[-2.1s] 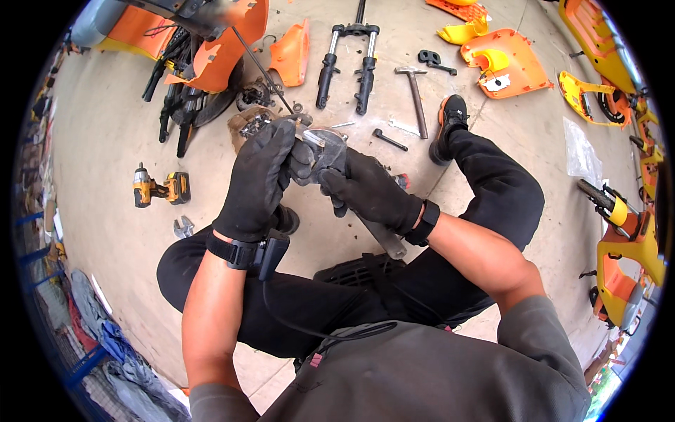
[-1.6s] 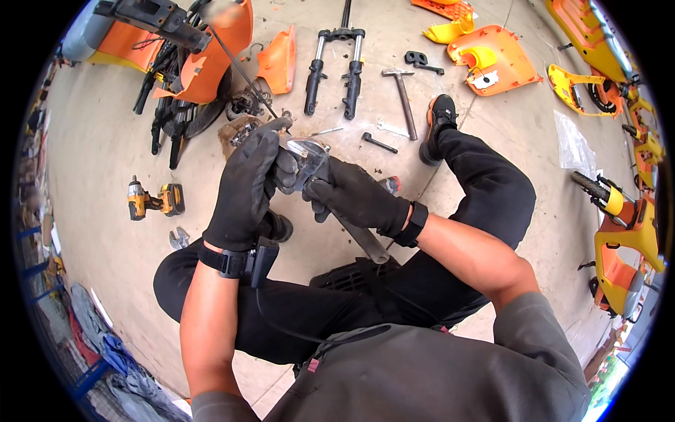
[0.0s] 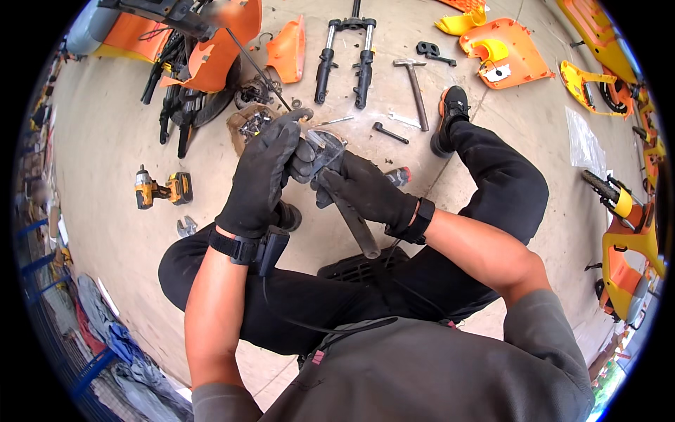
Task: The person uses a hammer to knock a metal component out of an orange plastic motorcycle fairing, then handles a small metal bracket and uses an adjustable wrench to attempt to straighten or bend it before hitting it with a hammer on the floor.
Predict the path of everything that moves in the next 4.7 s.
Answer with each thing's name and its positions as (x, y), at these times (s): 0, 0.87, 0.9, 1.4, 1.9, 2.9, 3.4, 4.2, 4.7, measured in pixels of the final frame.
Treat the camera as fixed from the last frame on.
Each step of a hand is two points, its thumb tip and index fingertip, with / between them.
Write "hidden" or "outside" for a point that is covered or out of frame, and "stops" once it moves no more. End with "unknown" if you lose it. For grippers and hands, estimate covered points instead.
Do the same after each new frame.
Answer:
large adjustable wrench: (331, 181) (334, 185) (332, 185) (339, 188) (337, 185) (325, 165) (296, 122) (277, 2) (320, 4)
small metal bracket: (304, 154) (314, 138) (312, 139) (323, 139) (328, 143) (335, 106) (324, 64) outside outside
left hand: (294, 130)/(307, 116) (306, 136)/(315, 121) (305, 135)/(315, 121) (336, 159)/(342, 148) (333, 154)/(343, 143) (328, 181)/(334, 178) (308, 128)/(312, 137) outside/(294, 33) (325, 2)/(319, 21)
right hand: (323, 174)/(319, 175) (324, 173)/(315, 172) (324, 173)/(314, 173) (331, 171)/(317, 171) (333, 167)/(322, 161) (329, 155)/(326, 153) (355, 148)/(355, 128) unknown

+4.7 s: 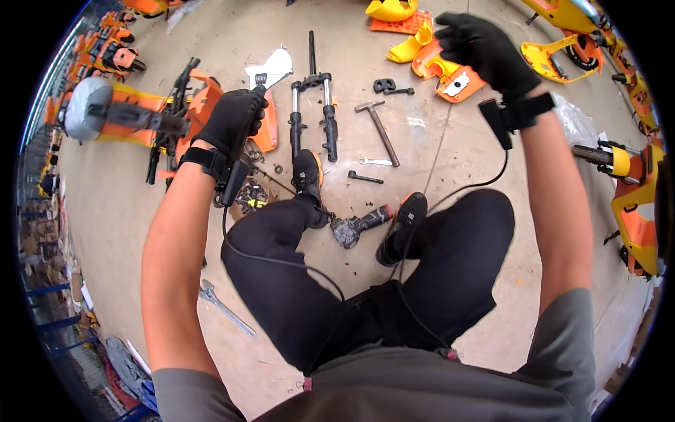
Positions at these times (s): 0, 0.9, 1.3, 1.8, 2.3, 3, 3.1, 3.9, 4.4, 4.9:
large adjustable wrench: (258, 92) (309, 103) (309, 102) (308, 102) (308, 101) (307, 103) (308, 102) (321, 102) (341, 118) (351, 122)
small metal bracket: (285, 73) (320, 85) (320, 85) (319, 87) (319, 86) (318, 88) (320, 88) (334, 85) (360, 109) (371, 113)
black crank arm without pedal: (365, 177) (365, 177) (365, 177) (365, 177) (365, 177) (365, 177) (365, 177) (369, 130) (388, 119) (391, 119)
left hand: (262, 89)/(262, 106) (313, 104)/(312, 112) (310, 103)/(314, 109) (309, 100)/(314, 109) (310, 99)/(312, 109) (307, 101)/(312, 110) (308, 98)/(311, 107) (322, 99)/(325, 111) (341, 118)/(339, 127) (353, 123)/(351, 130)
right hand: (452, 29)/(436, 18) (386, 136)/(400, 135) (386, 138)/(399, 136) (385, 138)/(398, 136) (385, 139)/(396, 136) (385, 143)/(392, 136) (384, 140)/(391, 134) (369, 142)/(374, 141) (386, 130)/(390, 127) (382, 136)/(390, 132)

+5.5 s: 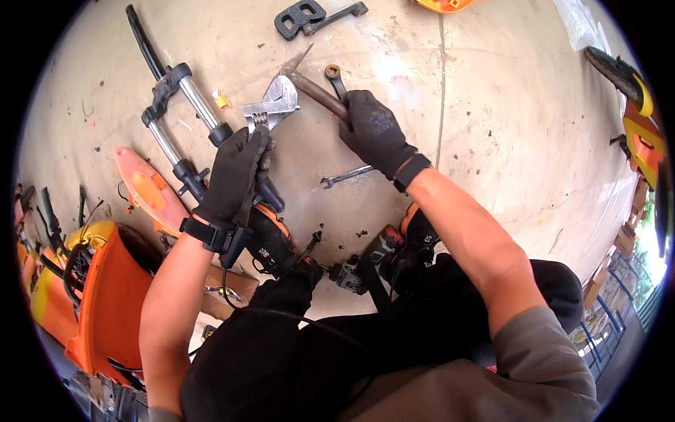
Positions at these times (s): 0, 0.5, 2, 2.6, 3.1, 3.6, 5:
large adjustable wrench: (260, 127) (295, 119) (297, 111) (289, 104) (282, 99) (212, 84) (225, 125)
small metal bracket: (287, 84) (327, 86) (329, 84) (323, 75) (317, 68) (261, 24) (287, 57)
hammer with brown handle: (329, 102) (421, 85) (404, 100) stops
left hand: (263, 132)/(271, 146) (298, 118)/(296, 138) (302, 110)/(299, 132) unknown
right hand: (347, 119)/(348, 107) (422, 109)/(428, 97) (335, 115)/(351, 111) (338, 111)/(348, 110) (381, 88)/(394, 78) (439, 77)/(453, 74) (435, 108)/(444, 89)

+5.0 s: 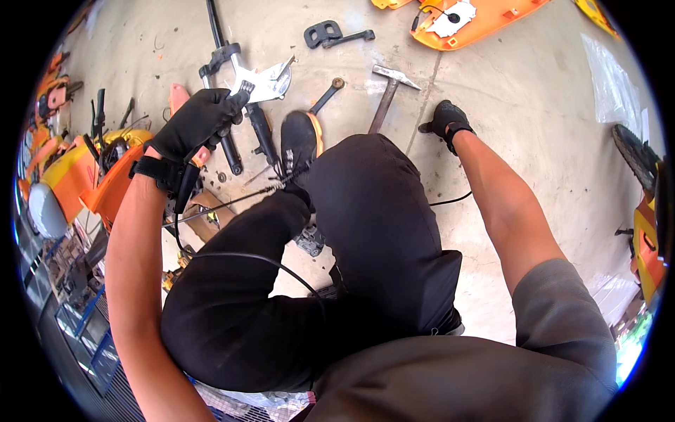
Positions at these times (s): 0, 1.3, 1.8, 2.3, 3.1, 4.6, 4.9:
large adjustable wrench: (241, 97) (303, 76) stops
small metal bracket: (285, 68) (332, 83) (329, 85) (331, 84) (334, 86) (331, 82) (331, 81)
hammer with brown handle: (385, 103) (385, 103) (385, 103) (385, 113) (365, 116) (364, 112) (362, 112)
left hand: (244, 95)/(236, 118) (306, 74)/(288, 86) (307, 75)/(288, 87) (306, 77)/(291, 86) (311, 78)/(291, 89) (314, 77)/(286, 92) (315, 76)/(285, 92)
right hand: (423, 130)/(440, 117) (434, 124)/(454, 123) (373, 128)/(391, 134) (376, 119)/(375, 127) (365, 139)/(375, 150) stops

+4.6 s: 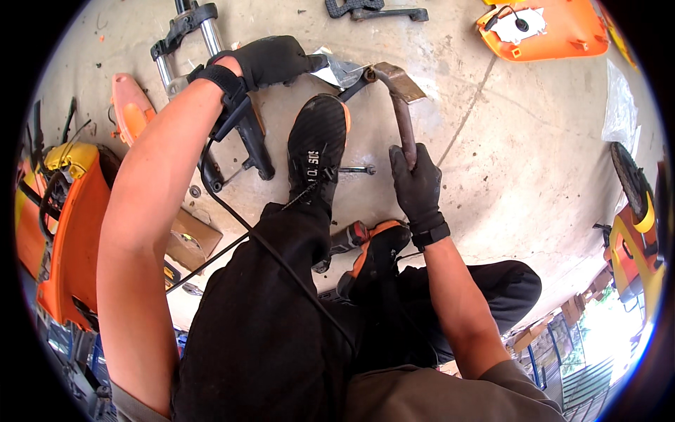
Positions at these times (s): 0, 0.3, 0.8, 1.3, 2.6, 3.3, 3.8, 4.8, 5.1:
hammer with brown handle: (405, 124) (403, 124) (423, 131) (414, 131) (418, 135) (410, 133) (407, 130) (392, 127) (435, 135)
left hand: (331, 62)/(284, 80) (334, 61)/(282, 81) (325, 55)/(283, 76) (325, 65)/(280, 83) (327, 66)/(286, 79) (318, 60)/(285, 67) (301, 60)/(286, 66) (313, 61)/(284, 67) (313, 64)/(284, 72)
right hand: (394, 149)/(403, 162) (393, 150)/(403, 161) (405, 152)/(414, 170) (402, 153)/(409, 168) (400, 155)/(407, 171) (393, 154)/(398, 167) (386, 150)/(390, 165) (381, 150)/(389, 162) (404, 153)/(406, 169)

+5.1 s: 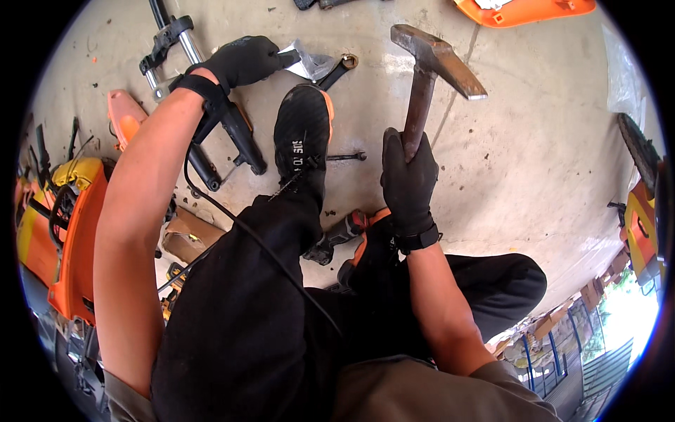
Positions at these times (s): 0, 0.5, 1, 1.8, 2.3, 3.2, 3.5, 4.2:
large adjustable wrench: (286, 59) (287, 59) (291, 55) (289, 55) (297, 53) (326, 55) (338, 64) (246, 17)
small metal bracket: (326, 63) (326, 62) (328, 63) (324, 64) (355, 53) (412, 36) (426, 32) (388, 76)
hammer with brown handle: (418, 109) (411, 116) (384, 111) (373, 112) (422, 108) stops
left hand: (293, 55)/(267, 67) (297, 57)/(269, 68) (292, 54)/(272, 56) (290, 56)/(271, 57) (309, 50)/(274, 73) (338, 48)/(305, 85) (342, 64)/(324, 90) outside/(253, 4)
right hand: (390, 132)/(395, 149) (388, 139)/(394, 155) (365, 135)/(375, 149) (369, 143)/(377, 154) (426, 100)/(432, 80) (404, 52)/(403, 39) (435, 36)/(420, 30) (401, 74)/(395, 62)

